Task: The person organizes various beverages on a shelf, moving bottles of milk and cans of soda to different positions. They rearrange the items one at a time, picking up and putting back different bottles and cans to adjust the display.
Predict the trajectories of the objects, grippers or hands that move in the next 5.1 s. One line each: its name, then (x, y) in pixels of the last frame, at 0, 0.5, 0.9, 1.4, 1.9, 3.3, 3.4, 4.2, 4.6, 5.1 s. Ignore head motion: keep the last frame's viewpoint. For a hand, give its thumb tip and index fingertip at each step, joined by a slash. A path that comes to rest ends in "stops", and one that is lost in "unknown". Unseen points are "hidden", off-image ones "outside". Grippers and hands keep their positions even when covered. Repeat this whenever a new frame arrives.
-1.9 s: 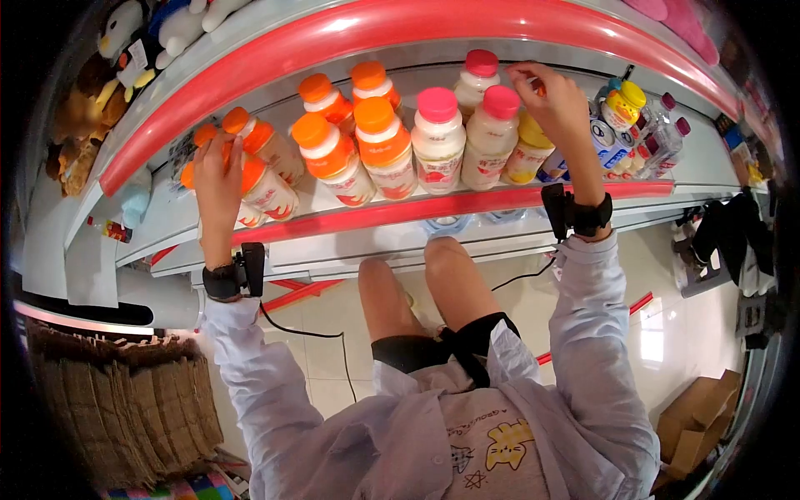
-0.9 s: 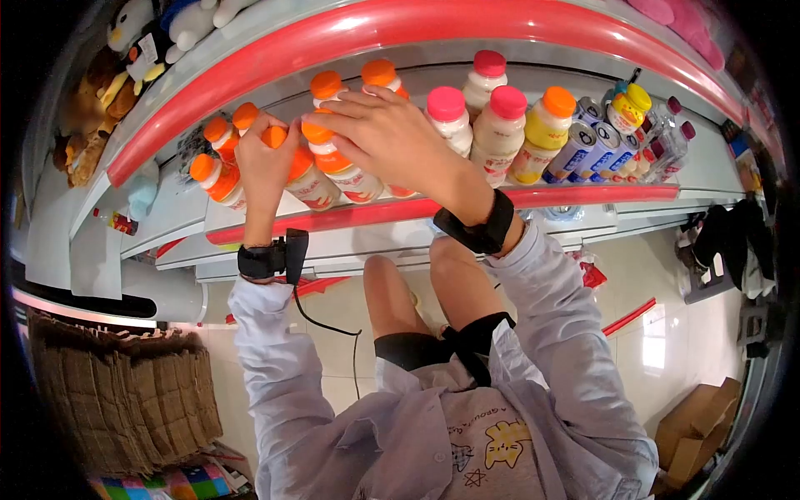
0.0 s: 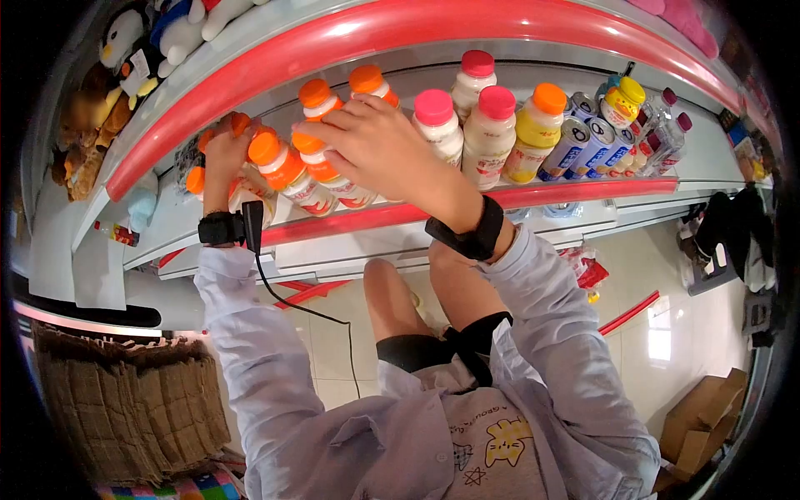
white drink bottle with orange cap: (249, 134) (282, 123) stops
white drink bottle with orange cap: (232, 199) (232, 199) (232, 199) (239, 201) (254, 188) (261, 192) stops
white drink bottle with orange cap: (208, 144) (208, 144) (208, 144) (208, 144) (208, 144) (245, 141) (247, 138) stops
small cartoon bottle with yellow cap: (621, 102) (621, 102) (621, 102) (621, 102) (621, 102) (621, 102) (623, 103) (656, 111) (640, 119) (644, 125)
left hand: (252, 124)/(244, 123) (285, 111)/(276, 106) (242, 122)/(229, 116) (223, 164)/(210, 160) (221, 146)/(213, 148) (244, 117)/(237, 120) (241, 125)/(237, 116) (240, 122)/(234, 124) (237, 126)/(234, 121) (237, 131)/(229, 123)
right hand: (334, 149)/(309, 129) (334, 147)/(311, 128) (333, 148)/(308, 126) (324, 153)/(301, 121) (327, 150)/(302, 120) (581, 75)/(598, 52) (627, 90)/(644, 74) (662, 100)/(670, 93) (642, 110)/(650, 101) (644, 116)/(653, 108)

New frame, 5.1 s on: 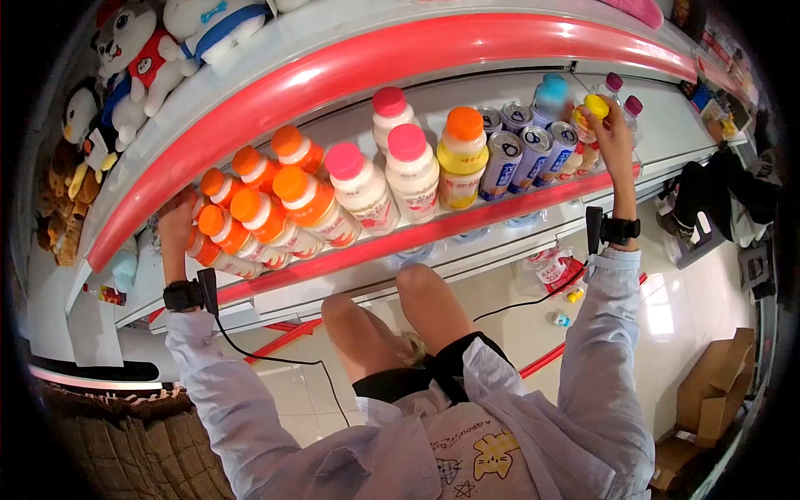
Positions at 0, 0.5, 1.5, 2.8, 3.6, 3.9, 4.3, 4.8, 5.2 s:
white drink bottle with orange cap: (219, 255) (219, 255) (219, 255) (219, 255) (219, 255) (219, 255) (210, 251) (190, 263) (189, 273)
small cartoon bottle with yellow cap: (589, 119) (592, 117) (592, 117) (593, 124) (587, 118) (571, 128) stops
small cartoon bottle with blue cap: (550, 97) (550, 97) (526, 90) (473, 79) stops
left hand: (192, 197)/(184, 191) (191, 194)/(185, 189) (191, 193)/(189, 189) (192, 195)/(185, 186) (180, 190)/(179, 184) (181, 221)/(173, 213) (254, 263)/(224, 254) (232, 268)/(204, 264) (208, 270)/(180, 271)
right hand: (586, 110)/(596, 98) (588, 99)/(600, 81) (531, 76)/(534, 53) (596, 119)/(602, 99) (588, 113)/(598, 91) (601, 126)/(611, 105) (447, 171)/(444, 137) (394, 182)/(374, 158) (390, 177)/(372, 157)

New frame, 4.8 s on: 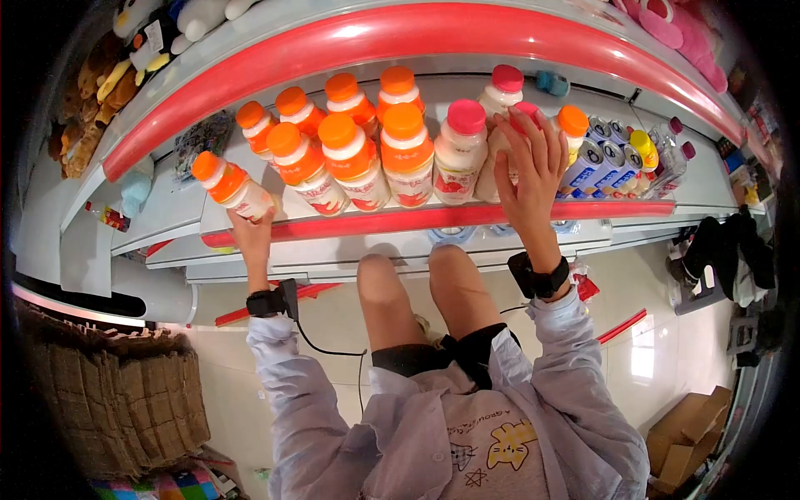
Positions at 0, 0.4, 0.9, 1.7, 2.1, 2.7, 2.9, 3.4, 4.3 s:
white drink bottle with orange cap: (306, 171) (306, 171) (306, 171) (306, 171) (306, 171) (306, 171) (306, 171) (306, 171) (258, 186)
white drink bottle with orange cap: (261, 130) (261, 130) (264, 121) (243, 157) (250, 147) stops
left hand: (271, 207)/(239, 197) (245, 203)/(211, 198) (274, 116)/(256, 102) (221, 135)/(210, 123) (233, 130)/(217, 113) (212, 137)/(193, 137) (220, 147)/(201, 141) (221, 137)/(196, 116) (242, 161)/(231, 142)

